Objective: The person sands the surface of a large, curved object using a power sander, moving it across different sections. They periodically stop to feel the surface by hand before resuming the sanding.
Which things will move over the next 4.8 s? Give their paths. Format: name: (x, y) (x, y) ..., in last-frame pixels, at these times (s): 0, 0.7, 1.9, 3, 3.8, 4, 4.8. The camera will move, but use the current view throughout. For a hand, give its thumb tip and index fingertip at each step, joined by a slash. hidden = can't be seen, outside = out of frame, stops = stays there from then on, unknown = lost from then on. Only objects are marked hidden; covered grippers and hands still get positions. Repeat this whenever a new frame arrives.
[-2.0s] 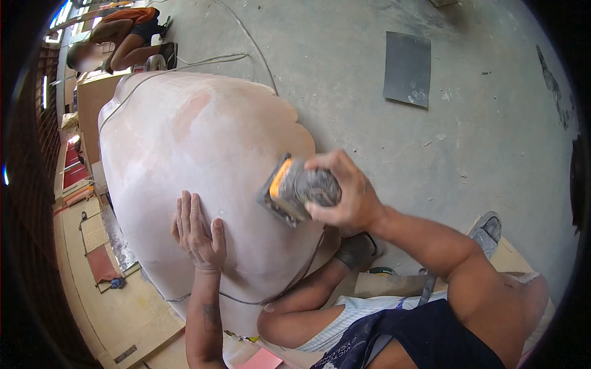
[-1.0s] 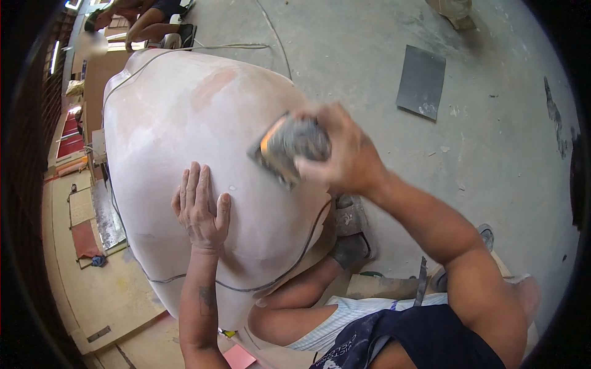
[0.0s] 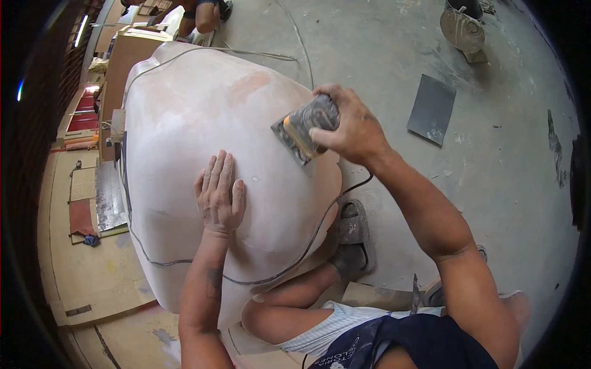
gray and yellow corded power sander: (305, 127) (274, 105) (245, 112) (220, 88) (204, 97) (225, 144) (232, 144)
left hand: (238, 181)/(226, 155) (222, 185)/(218, 156) (220, 184)/(214, 157) (223, 184)/(210, 157) (221, 182)/(203, 160) stops
right hand: (317, 133)/(320, 94) (275, 104)/(281, 71) (244, 108)/(244, 71) (202, 88)/(211, 57) (189, 96)/(195, 67) (226, 143)/(215, 103) (234, 142)/(229, 100)

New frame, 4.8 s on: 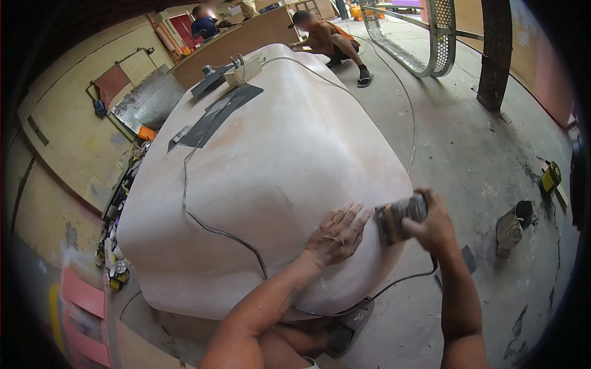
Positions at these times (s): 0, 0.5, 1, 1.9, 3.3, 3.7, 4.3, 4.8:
gray and yellow corded power sander: (400, 218) (403, 170) (398, 211) (399, 195) (415, 239) (425, 205) (410, 262) (410, 242)
right hand: (409, 221)/(420, 193) (406, 164)/(413, 143) (405, 215)/(414, 185) (406, 193)/(413, 168) (413, 252)/(425, 226) (430, 208)/(436, 185) (412, 268)/(421, 258) (416, 241)/(424, 237)

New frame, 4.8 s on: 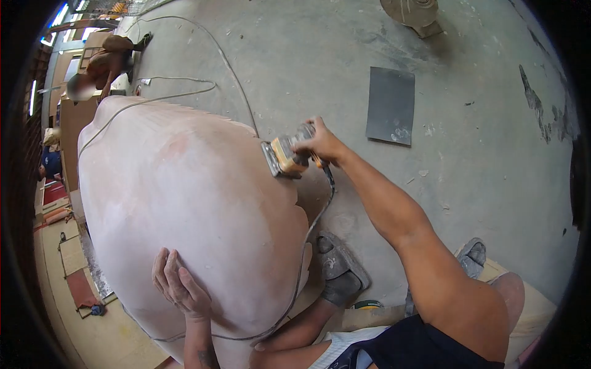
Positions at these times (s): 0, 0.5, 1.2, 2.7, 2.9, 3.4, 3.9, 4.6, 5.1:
gray and yellow corded power sander: (288, 152) (286, 155) (295, 169) (278, 164) (272, 162) (278, 213) (255, 164) (288, 203) (276, 183)
right hand: (291, 147)/(303, 124) (291, 150)/(299, 126) (301, 165)/(308, 141) (285, 161)/(291, 132) (281, 159)/(286, 129) (299, 227)/(291, 182) (264, 166)/(262, 129) (305, 211)/(293, 175) (293, 188)/(283, 155)

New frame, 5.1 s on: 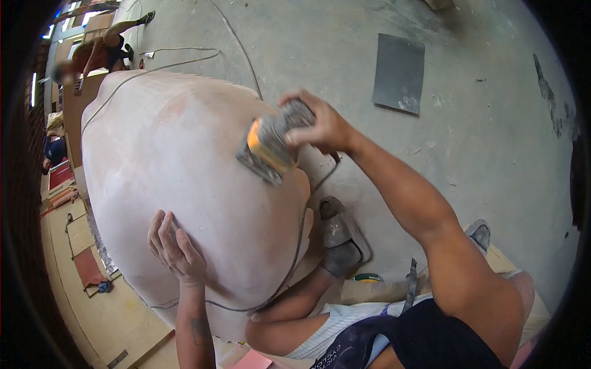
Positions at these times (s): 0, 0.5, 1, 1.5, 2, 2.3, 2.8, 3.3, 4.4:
gray and yellow corded power sander: (274, 141) (287, 172) (295, 194) (281, 167) (257, 117) (287, 196) (284, 166) (304, 233) (266, 223)
right hand: (292, 145)/(283, 113) (304, 180)/(299, 141) (310, 208)/(308, 167) (295, 174)/(298, 134) (268, 114)/(275, 84) (302, 216)/(303, 166) (299, 173)/(305, 134) (316, 253)/(319, 219) (285, 252)/(275, 217)

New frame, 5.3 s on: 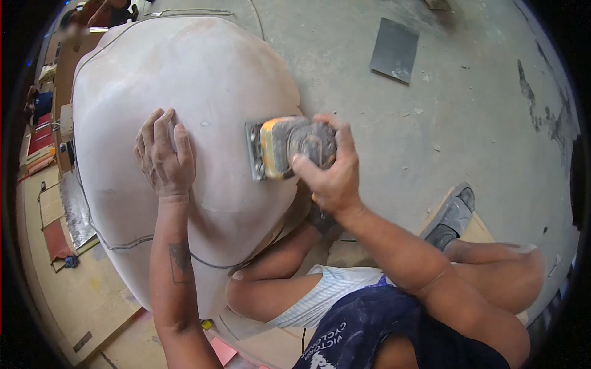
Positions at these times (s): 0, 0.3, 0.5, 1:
gray and yellow corded power sander: (289, 148) (286, 202) (287, 170) (288, 183)
right hand: (298, 161)/(316, 124) (293, 224)/(310, 191) (294, 189)/(312, 149) (300, 204)/(312, 165)

